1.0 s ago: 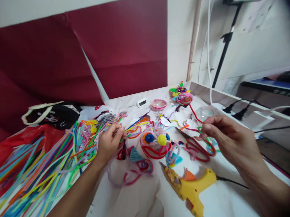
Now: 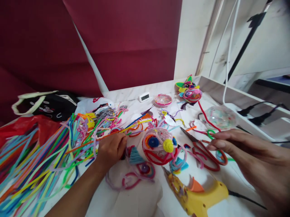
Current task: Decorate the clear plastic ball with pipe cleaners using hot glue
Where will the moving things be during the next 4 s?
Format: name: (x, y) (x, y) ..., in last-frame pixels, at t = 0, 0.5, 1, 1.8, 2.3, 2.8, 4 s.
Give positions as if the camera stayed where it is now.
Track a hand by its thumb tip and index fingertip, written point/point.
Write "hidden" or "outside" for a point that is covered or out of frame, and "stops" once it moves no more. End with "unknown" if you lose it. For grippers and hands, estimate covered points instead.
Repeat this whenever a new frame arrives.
short orange pipe cleaner piece: (191, 128) (191, 128) (191, 128) (188, 127) (185, 125) (178, 125) (170, 126)
left hand: (125, 138)/(126, 137) (127, 141)/(128, 141) (127, 139)/(128, 138) (127, 139)/(127, 138) (141, 137)/(145, 131) (171, 132)/(170, 135) (162, 132)/(157, 143)
right hand: (218, 143)/(219, 136) (207, 141)/(205, 138) (228, 132)/(227, 128) (187, 130)/(191, 133) (191, 128)/(185, 130) (183, 132)/(180, 133) (174, 135)/(174, 136)

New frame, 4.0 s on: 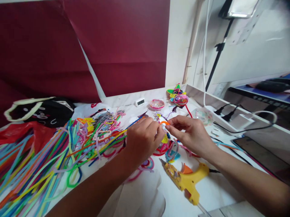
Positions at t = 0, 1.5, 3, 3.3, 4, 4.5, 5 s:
short orange pipe cleaner piece: (164, 123) (168, 123) (171, 126) (172, 127) (174, 128) stops
left hand: (159, 125)/(156, 134) (164, 124)/(165, 126) (168, 127)/(170, 129) (168, 128)/(169, 131) (172, 130)/(172, 134) (174, 128)/(173, 131) (172, 129)/(173, 129)
right hand: (167, 128)/(168, 129) (171, 129)/(170, 131) (170, 133)/(173, 133) (172, 133)/(174, 133) (177, 131)/(177, 135) (178, 132)/(179, 135) (178, 132)/(176, 132)

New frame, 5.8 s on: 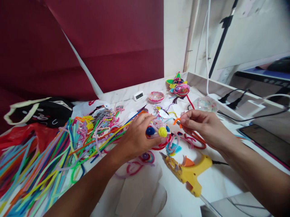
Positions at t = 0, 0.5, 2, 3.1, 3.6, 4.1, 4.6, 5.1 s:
short orange pipe cleaner piece: (177, 120) (177, 124) (154, 128) (161, 131) (158, 125) (160, 126) (161, 127) (160, 120)
clear plastic ball with blue eyes, yellow nose and red mouth: (157, 134) (157, 134) (148, 139) (152, 137) (151, 138) (152, 139) (152, 138) (149, 135)
left hand: (165, 139)/(157, 118) (161, 142)/(156, 118) (149, 151)/(150, 126) (158, 127)/(157, 130) (158, 127)/(157, 128) (159, 125)/(155, 129) (156, 126)/(155, 131) (150, 124)/(151, 120)
right hand: (180, 121)/(183, 123) (179, 124)/(182, 127) (158, 129)/(162, 131) (159, 127)/(163, 130) (159, 132)/(160, 128) (160, 132)/(165, 119) (162, 131)/(166, 120) (161, 123)/(163, 123)

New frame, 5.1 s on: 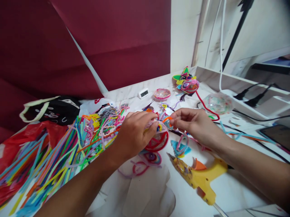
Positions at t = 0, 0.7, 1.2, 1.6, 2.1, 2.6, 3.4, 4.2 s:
short orange pipe cleaner piece: (168, 119) (161, 125) (161, 127) (160, 128) (159, 129) (156, 131) (153, 132) (151, 134)
clear plastic ball with blue eyes, yellow nose and red mouth: (157, 136) (155, 137) (156, 138) (156, 139) (156, 139) (152, 141) (150, 143) (148, 145)
left hand: (158, 124)/(158, 119) (157, 139)/(156, 125) (158, 140)/(159, 126) (157, 140)/(160, 128) (159, 141)/(159, 129) (152, 129)/(153, 132) (150, 130)/(155, 130) (147, 130)/(157, 135)
right hand: (170, 123)/(171, 122) (165, 126)/(168, 129) (165, 128)/(167, 131) (166, 130)/(170, 136) (167, 131)/(168, 137) (165, 133)/(167, 138) (160, 133)/(162, 137) (160, 137)/(161, 139)

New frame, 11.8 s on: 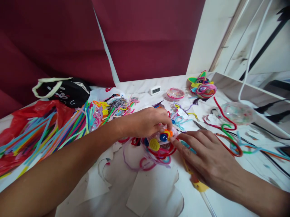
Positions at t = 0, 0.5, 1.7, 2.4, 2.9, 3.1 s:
left hand: (161, 126)/(171, 131) (161, 127)/(171, 133) (163, 127)/(173, 134) (163, 129)/(172, 132) (164, 133)/(172, 133) (163, 133)/(172, 132)

